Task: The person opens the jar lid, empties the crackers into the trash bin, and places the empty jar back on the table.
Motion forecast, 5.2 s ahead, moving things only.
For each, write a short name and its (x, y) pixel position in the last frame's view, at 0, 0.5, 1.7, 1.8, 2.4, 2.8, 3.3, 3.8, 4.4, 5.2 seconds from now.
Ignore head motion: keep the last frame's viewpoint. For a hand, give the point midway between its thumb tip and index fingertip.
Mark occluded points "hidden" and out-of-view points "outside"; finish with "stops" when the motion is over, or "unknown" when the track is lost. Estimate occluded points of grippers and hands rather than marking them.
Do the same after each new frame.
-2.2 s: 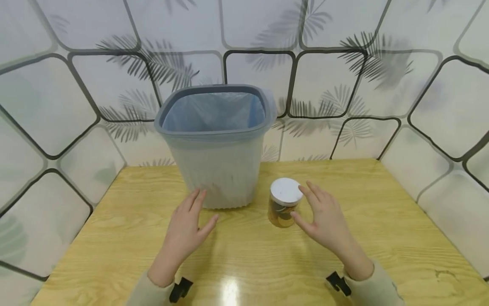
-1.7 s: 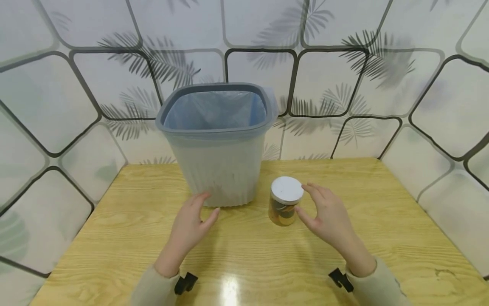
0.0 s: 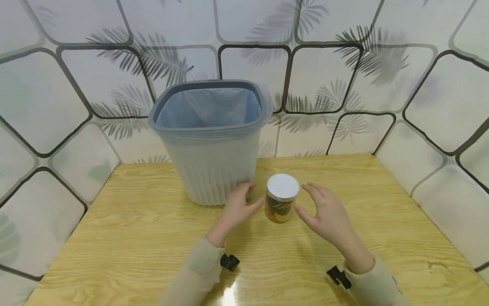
clear cracker jar: (280, 205) (280, 205) (281, 205) (281, 205) (280, 206) (274, 209) (266, 215) (261, 219) stops
white round jar lid: (283, 186) (283, 186) (283, 186) (283, 186) (282, 187) (276, 191) (268, 196) (262, 201) stops
left hand: (260, 192) (269, 191) (277, 190) (278, 191) (278, 193) (271, 196) (263, 202) (257, 207) stops
right hand: (298, 196) (301, 196) (300, 198) (299, 198) (300, 198) (298, 198) (296, 200) (293, 200) (288, 191) (281, 190)

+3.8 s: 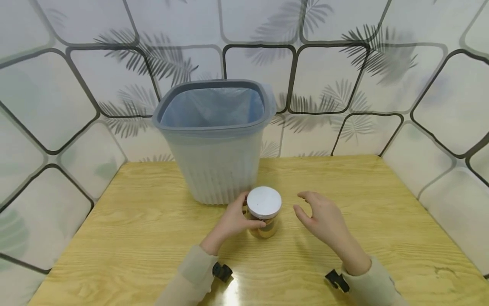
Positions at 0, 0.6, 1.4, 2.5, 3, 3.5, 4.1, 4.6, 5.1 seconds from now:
left hand: (260, 207) (258, 208) (260, 209) (262, 212) (263, 213) (262, 214) (262, 218) (262, 217) (262, 214)
right hand: (296, 201) (290, 192) (284, 190) (267, 205) (262, 207) (260, 207) (262, 210) (263, 209) (267, 202)

